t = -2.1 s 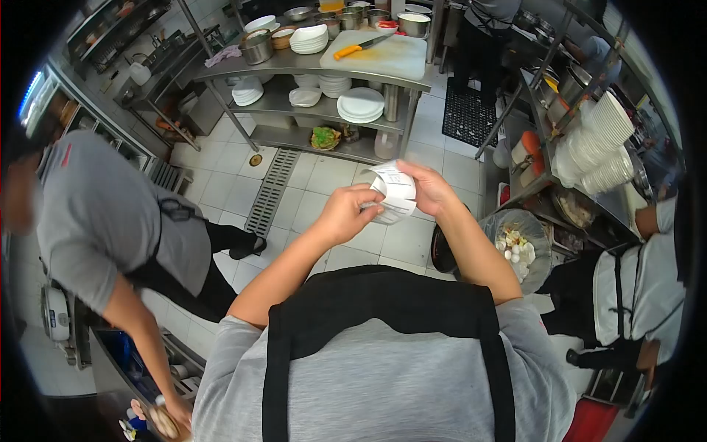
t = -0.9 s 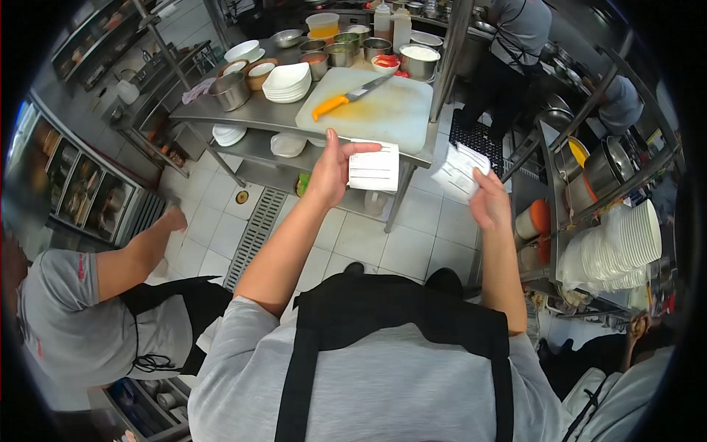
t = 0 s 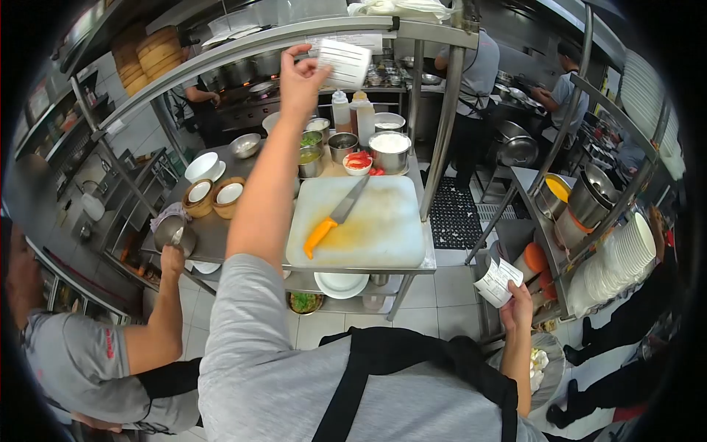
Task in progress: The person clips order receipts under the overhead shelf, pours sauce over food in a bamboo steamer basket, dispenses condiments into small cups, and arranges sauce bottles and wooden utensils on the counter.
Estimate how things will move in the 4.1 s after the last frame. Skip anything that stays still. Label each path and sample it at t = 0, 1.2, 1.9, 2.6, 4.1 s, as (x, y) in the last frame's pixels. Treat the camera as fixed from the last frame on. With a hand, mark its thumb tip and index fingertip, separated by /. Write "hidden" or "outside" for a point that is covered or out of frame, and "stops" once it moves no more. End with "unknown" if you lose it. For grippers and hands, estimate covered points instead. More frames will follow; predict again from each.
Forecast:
white paper order receipt: (344, 64) (274, 74) (285, 71) (321, 52) hidden
white paper order receipts: (498, 282) hidden (480, 296) (476, 294) outside
left hand: (332, 68)/(305, 43) (259, 68)/(243, 67) (274, 67)/(248, 64) (303, 49)/(284, 50) outside

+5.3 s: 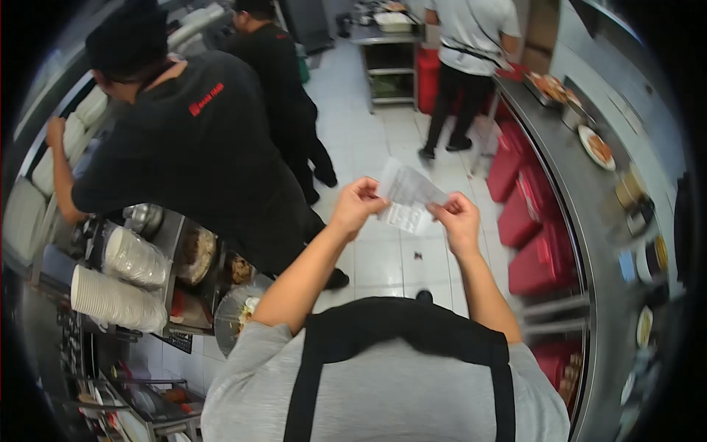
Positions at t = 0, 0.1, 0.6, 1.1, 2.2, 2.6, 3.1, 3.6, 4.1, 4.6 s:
white paper order receipts: (410, 199) (420, 176) (391, 91) (358, 58) (318, 59) (320, 42) (367, 17) (369, 18) (365, 21) (293, 17)
left hand: (388, 203)/(384, 189) (403, 182)/(400, 167) (378, 101)/(373, 95) (346, 65)/(342, 64) (311, 58)/(309, 60) (287, 47)/(287, 49) (307, 28)/(303, 18) (307, 33)/(304, 21) (305, 35)/(300, 28) (284, 49)/(279, 44)
right hand: (432, 205)/(439, 205) (440, 181)/(448, 180) (403, 92)/(404, 91) (369, 54)/(370, 54) (318, 57)/(313, 56) (326, 38)/(324, 36) (372, 18)/(370, 17) (374, 21)/(373, 19) (370, 23)/(368, 22) (299, 18)/(295, 18)

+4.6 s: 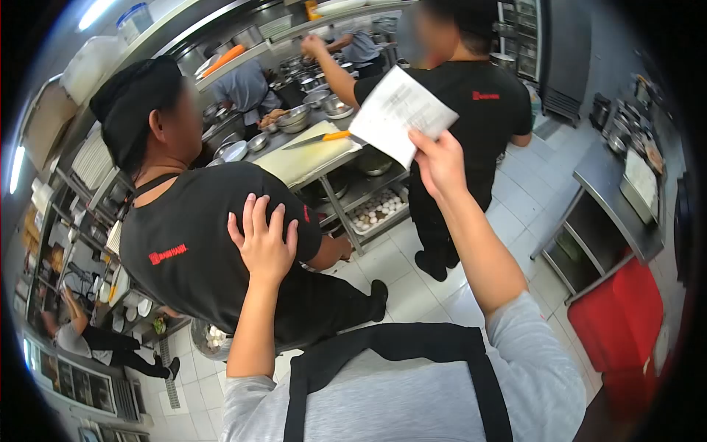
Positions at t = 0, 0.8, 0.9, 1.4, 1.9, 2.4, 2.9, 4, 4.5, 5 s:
white paper order receipts: (402, 116) (289, 74) (291, 73) (283, 50) (285, 51) (273, 48) hidden hidden hidden hidden
left hand: (292, 223)/(282, 210) (280, 185)/(270, 175) (275, 181)/(267, 171) (230, 223)/(219, 219) (235, 233)/(222, 232) (240, 222)/(227, 217) (258, 284)/(247, 286) outside outside unknown
right hand: (413, 131)/(413, 120) (287, 79)/(290, 80) (289, 79)/(291, 79) (278, 58)/(282, 55) (281, 58)/(285, 56) (284, 48)/(281, 47) (291, 232)/(291, 229) (188, 369)/(189, 369) (175, 425)/(176, 424) (158, 433)/(158, 433)

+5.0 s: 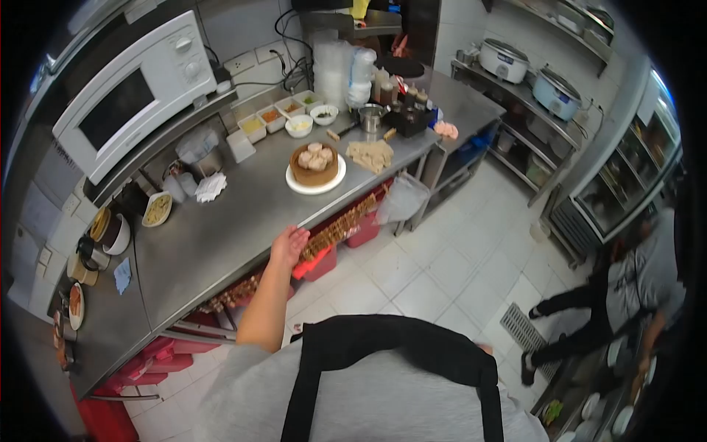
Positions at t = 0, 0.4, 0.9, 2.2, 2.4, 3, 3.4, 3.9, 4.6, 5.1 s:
bamboo steamer of dumplings on a white plate: (315, 165) (315, 165) (319, 157) (348, 142) (345, 126) (363, 116) (416, 86) (464, 75) (440, 82) (420, 73)
squeeze bottle of brown sauce: (386, 93) (386, 93) (382, 80) (365, 93) (374, 79) (387, 91) (385, 93) stops
left hand: (290, 225)/(296, 227) (298, 192)/(300, 192) (298, 172)/(293, 175) (329, 158)/(324, 161) (328, 139)/(320, 140) (337, 122)/(335, 121) (391, 87)/(384, 85) (444, 70)/(439, 72) (393, 89)/(384, 92) (380, 19)/(377, 11)
right hand: (473, 344)/(473, 346) (419, 115)/(421, 110) (375, 90)/(384, 84) (370, 95)/(355, 92) (373, 80)/(359, 70) (387, 82)/(390, 73) (437, 77)/(423, 80) (475, 77)/(468, 77) (451, 87)/(448, 87) (436, 86)/(433, 85)

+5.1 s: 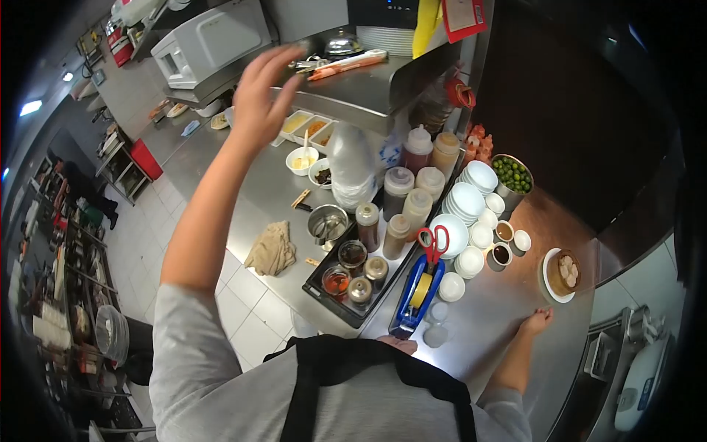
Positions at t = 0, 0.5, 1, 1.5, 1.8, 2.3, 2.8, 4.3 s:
wooden clothespin: (314, 262) (314, 262) (305, 261) (301, 220) (300, 199) stops
left hand: (298, 78)/(300, 51) (270, 57)/(248, 24) (288, 261)/(293, 256) (239, 176)/(239, 158) (66, 209)/(61, 187) (36, 244)/(23, 226) unknown
right hand: (548, 312)/(550, 307) (522, 353)/(527, 348) (469, 411)/(473, 408) (386, 415)/(387, 416) (352, 384)/(353, 383) (146, 73)/(150, 65) outside (206, 167)/(206, 153)

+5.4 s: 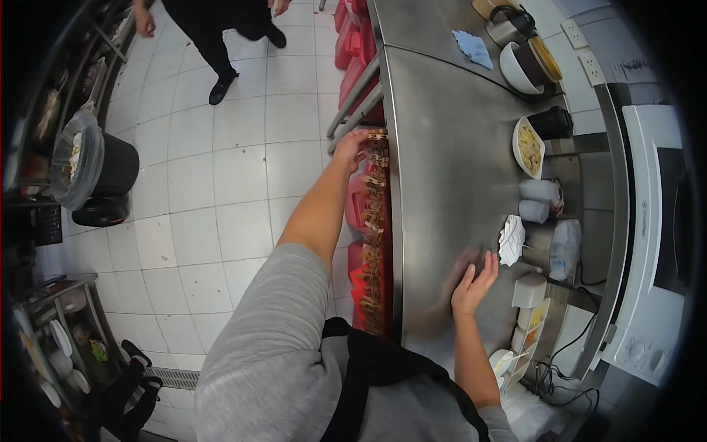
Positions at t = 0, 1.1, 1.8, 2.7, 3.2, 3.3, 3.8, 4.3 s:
wooden clothespin: (466, 394) (466, 394) (466, 394) (465, 391) (464, 390) (467, 393) (485, 382) hidden
wooden clothespin: (475, 386) (475, 386) (475, 386) (481, 387) (477, 381) (477, 381) (477, 380) (461, 406)
left hand: (366, 131)/(365, 132) (359, 129)/(358, 128) (259, 256)/(249, 239) (339, 231)/(341, 209) (412, 258)/(423, 236) (429, 268)/(441, 245) (442, 298)/(462, 286) (441, 301)/(461, 288)
right hand: (474, 266)/(489, 253) (476, 267)/(490, 254) (437, 344)/(458, 336) (473, 386)/(477, 388) (474, 389)/(475, 387) (477, 397)/(478, 395) (474, 386)/(479, 385) (453, 410)/(459, 411)

